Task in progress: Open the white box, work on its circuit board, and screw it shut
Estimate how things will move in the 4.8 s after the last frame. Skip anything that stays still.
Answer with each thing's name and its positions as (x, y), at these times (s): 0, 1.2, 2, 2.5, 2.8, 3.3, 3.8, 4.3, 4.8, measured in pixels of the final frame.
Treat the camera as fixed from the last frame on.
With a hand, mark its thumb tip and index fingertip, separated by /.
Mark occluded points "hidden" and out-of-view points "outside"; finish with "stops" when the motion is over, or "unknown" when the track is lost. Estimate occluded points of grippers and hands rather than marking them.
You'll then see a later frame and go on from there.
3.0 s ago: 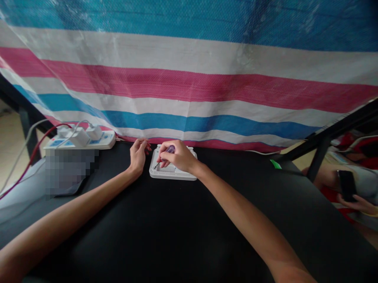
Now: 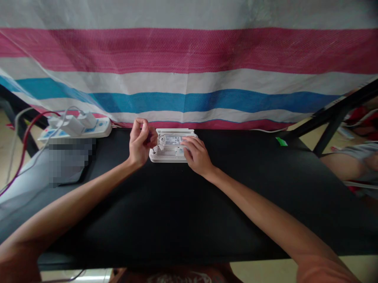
left hand: (149, 123)/(147, 128) (147, 121)/(152, 130) (145, 124)/(146, 130) (146, 123)/(144, 130) (142, 121)/(147, 133) (142, 121)/(151, 133) (144, 122)/(151, 133) (148, 124)/(151, 133) (151, 127)/(150, 134)

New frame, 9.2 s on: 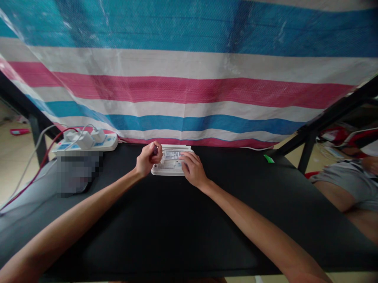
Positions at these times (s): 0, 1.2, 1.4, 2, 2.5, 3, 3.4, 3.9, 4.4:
purple-handled screwdriver: (155, 151) (158, 139) stops
left hand: (156, 142)/(158, 154) (157, 128)/(159, 136) (156, 130)/(157, 135) (156, 129)/(160, 136) (157, 128)/(161, 135) (161, 129)/(160, 134) (160, 128)/(158, 134) (159, 128)/(159, 134) (159, 131)/(160, 136)

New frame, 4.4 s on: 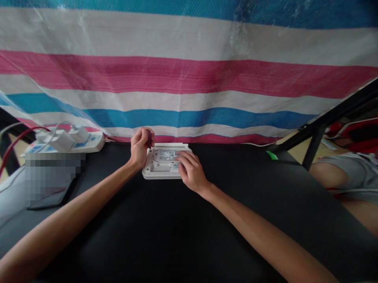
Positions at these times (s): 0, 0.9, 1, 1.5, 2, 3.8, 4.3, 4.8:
purple-handled screwdriver: (149, 140) (147, 139) (148, 138) (147, 140) (148, 138) (137, 154) (137, 156) (127, 152)
left hand: (149, 128)/(151, 134) (145, 125)/(151, 138) (148, 127)/(150, 135) (143, 125)/(149, 138) (144, 125)/(151, 138) (140, 145)/(140, 140) (141, 144)/(140, 142) (126, 140)/(130, 146)
right hand: (180, 164)/(173, 161) (179, 164)/(174, 161) (180, 164)/(174, 160) (180, 164)/(173, 160) (180, 164)/(173, 160) (207, 176)/(200, 167) (190, 161)/(185, 154) (189, 161)/(184, 157)

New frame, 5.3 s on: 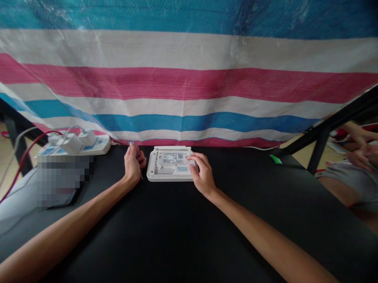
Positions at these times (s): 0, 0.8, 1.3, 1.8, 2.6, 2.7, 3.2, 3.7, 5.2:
purple-handled screwdriver: (136, 157) (154, 160) (163, 154) (174, 160) (197, 138) (196, 138) (194, 140) (194, 146) (195, 143)
left hand: (133, 140)/(137, 151) (154, 145)/(158, 152) (163, 153)/(161, 148) (162, 155)/(158, 163) (179, 177)/(177, 154) (178, 180)/(177, 154) (177, 181)/(175, 155) stops
right hand: (192, 164)/(187, 160) (157, 189)/(160, 201) (178, 163)/(178, 172) (180, 163)/(183, 173) (192, 134)/(197, 145) (191, 137)/(196, 146) (193, 130)/(192, 135) (195, 131)/(197, 137) (201, 128)/(196, 137)

